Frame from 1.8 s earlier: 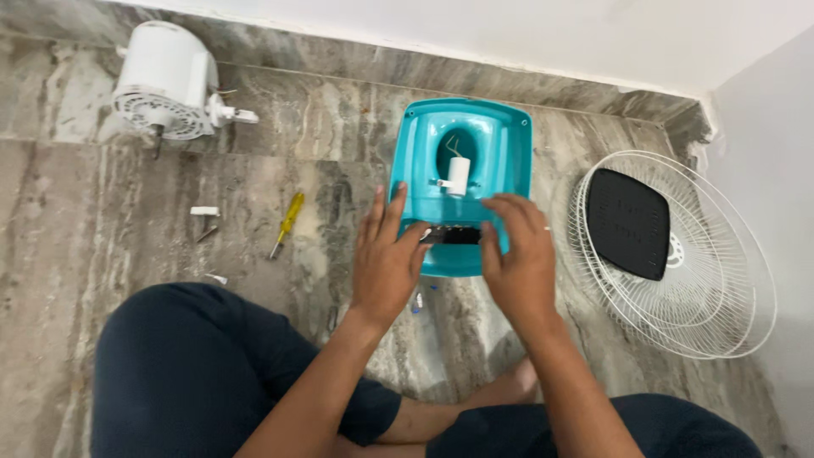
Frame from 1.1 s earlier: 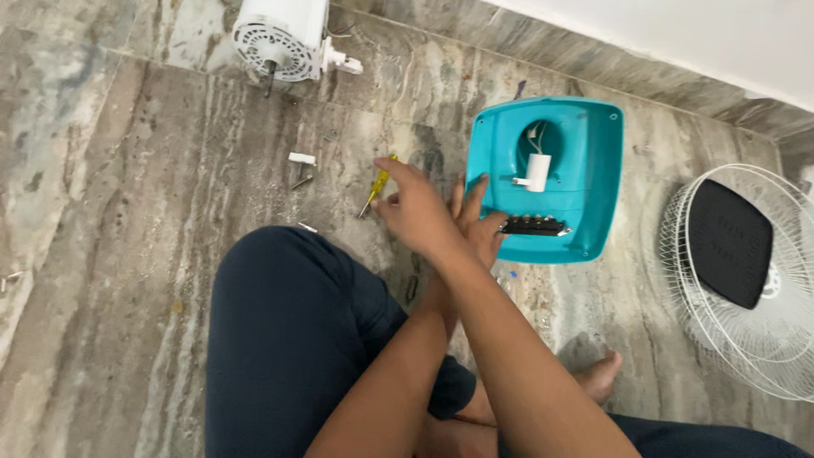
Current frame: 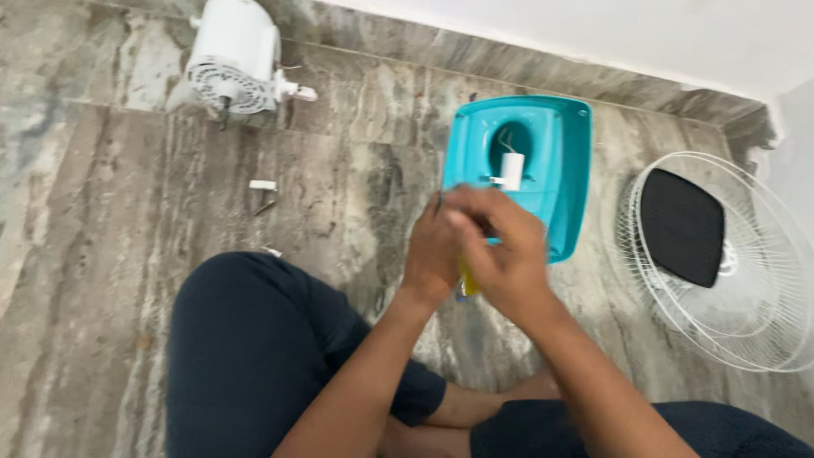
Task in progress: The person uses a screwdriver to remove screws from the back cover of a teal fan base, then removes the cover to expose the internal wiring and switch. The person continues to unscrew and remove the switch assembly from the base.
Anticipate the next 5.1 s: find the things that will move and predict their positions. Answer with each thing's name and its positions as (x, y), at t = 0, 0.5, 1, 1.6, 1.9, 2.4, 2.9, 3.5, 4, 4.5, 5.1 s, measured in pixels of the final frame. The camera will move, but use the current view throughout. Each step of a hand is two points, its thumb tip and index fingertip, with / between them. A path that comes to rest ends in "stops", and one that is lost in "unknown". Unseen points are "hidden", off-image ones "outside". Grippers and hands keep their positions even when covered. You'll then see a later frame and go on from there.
yellow-handled screwdriver: (466, 270) (677, 216) (629, 156) (627, 149) (626, 155) (620, 146) (605, 148) (600, 154) (605, 158) (598, 161) (596, 161)
teal fan base: (516, 178) (554, 174) (578, 201) (556, 183) (566, 180) (574, 135) (562, 132) (568, 137) (570, 141) stops
left hand: (483, 233)/(490, 215) (523, 242)/(521, 217) (553, 249)/(547, 224) (544, 217)/(533, 203) (553, 220)/(544, 194) (549, 194)/(547, 172) (547, 191)/(543, 171) (546, 198)/(544, 177) (543, 204)/(543, 182) stops
right hand: (454, 220)/(455, 201) (631, 221)/(615, 215) (596, 189)/(664, 130) (601, 175)/(743, 91) (603, 169)/(723, 114) (589, 162)/(696, 116) (572, 166)/(671, 117) (569, 172)/(660, 125) (588, 164)/(659, 128) (591, 172)/(653, 125) (585, 165)/(652, 110)

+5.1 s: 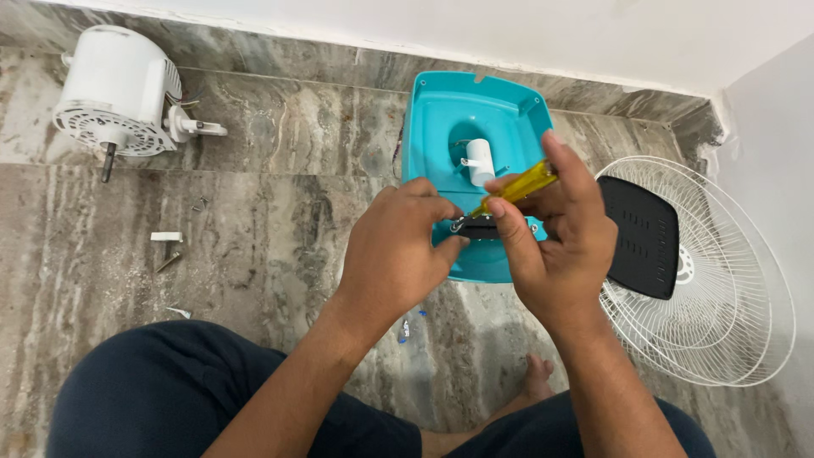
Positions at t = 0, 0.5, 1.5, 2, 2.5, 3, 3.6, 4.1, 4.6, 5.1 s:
yellow-handled screwdriver: (509, 193) (501, 195) (515, 198) (521, 200) (512, 203) (495, 211) (494, 203) stops
teal fan base: (478, 176) (482, 176) (461, 181) (461, 181) (461, 178) (461, 177) (454, 173) stops
left hand: (459, 246)/(456, 218) (463, 246)/(456, 222) (455, 252)/(450, 225) (452, 251)/(446, 222) (452, 246)/(448, 219) (446, 247)/(442, 221) stops
right hand: (495, 200)/(552, 139) (483, 202)/(534, 143) (512, 214)/(561, 158) (502, 211)/(560, 162) (522, 206)/(556, 171) (494, 223)/(528, 175) (506, 211)/(534, 153) (501, 218)/(531, 180) (512, 207)/(529, 154) (516, 211)/(528, 159)

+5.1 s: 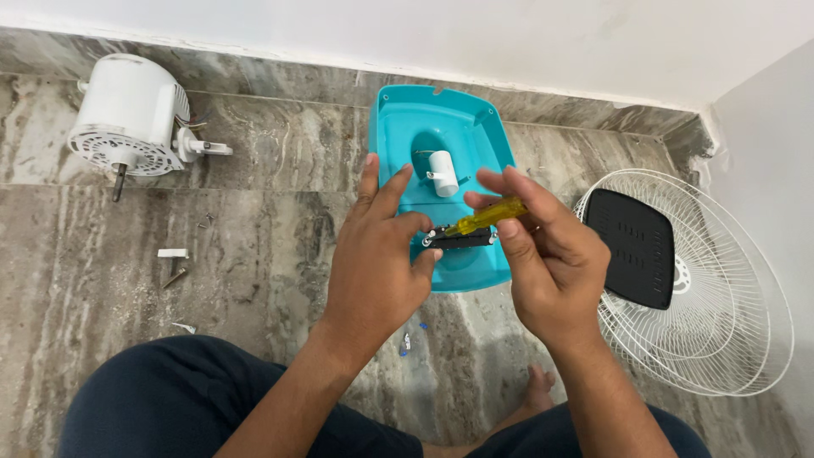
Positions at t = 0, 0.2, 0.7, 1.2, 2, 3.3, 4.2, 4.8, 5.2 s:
right hand: (501, 226)/(510, 177) (491, 225)/(505, 186) (495, 230)/(500, 189) (494, 229)/(499, 181) (498, 227)/(499, 191) (485, 234)/(495, 196) (496, 227)/(508, 192) (491, 233)/(511, 200) (485, 241)/(515, 212)

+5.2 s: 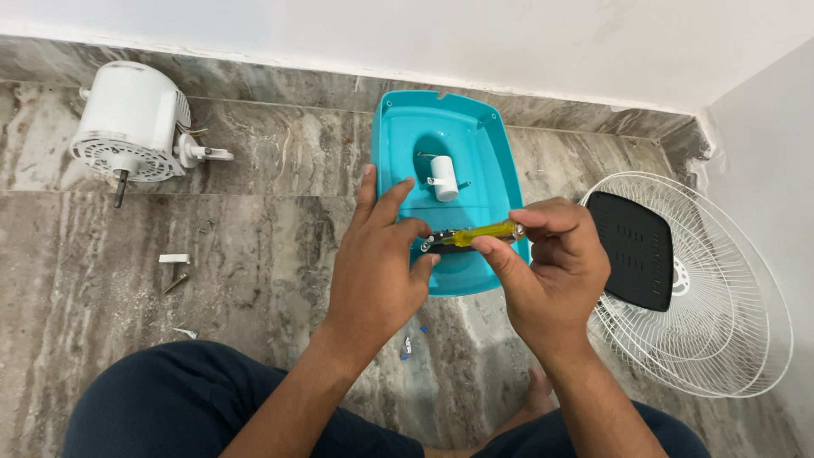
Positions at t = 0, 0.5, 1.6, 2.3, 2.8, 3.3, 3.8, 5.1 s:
right hand: (482, 242)/(512, 213) (487, 237)/(505, 198) (484, 240)/(499, 203) (493, 235)/(511, 202) (489, 241)/(504, 207) (497, 231)/(512, 194) (496, 233)/(508, 203) (499, 234)/(513, 206)

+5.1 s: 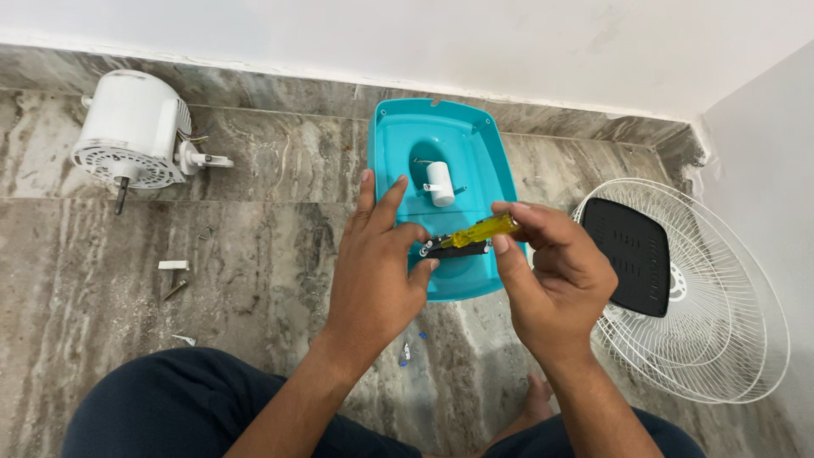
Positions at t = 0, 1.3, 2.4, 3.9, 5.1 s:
yellow-handled screwdriver: (473, 234) (495, 236) (493, 239) (493, 229) (493, 231)
teal fan base: (443, 200) (456, 218) stops
left hand: (433, 266)/(424, 248) (447, 284)/(438, 256) stops
right hand: (498, 241)/(511, 212) (500, 247)/(546, 214) (488, 252)/(531, 209) (478, 248)/(533, 199) (487, 250)/(536, 206)

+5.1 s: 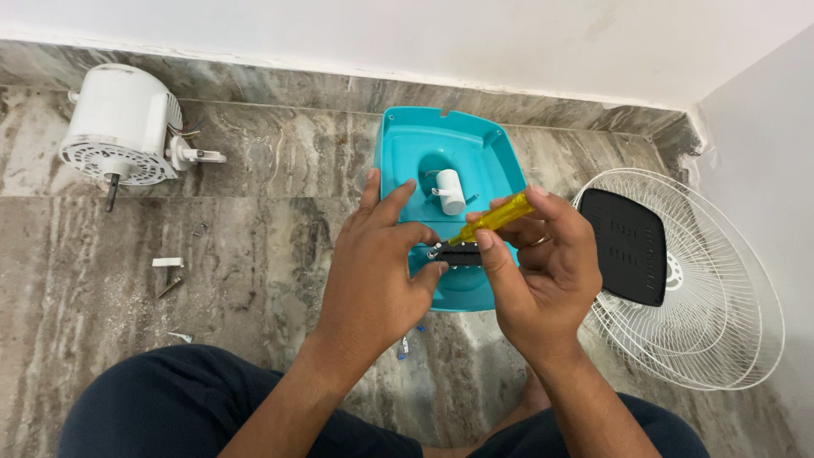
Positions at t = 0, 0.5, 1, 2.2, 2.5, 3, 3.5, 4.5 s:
right hand: (481, 241)/(530, 196) (480, 240)/(528, 195) (479, 241)/(531, 196) (483, 241)/(524, 193) (476, 248)/(526, 194) (487, 242)/(529, 195) (499, 239)/(532, 189) (472, 249)/(509, 202)

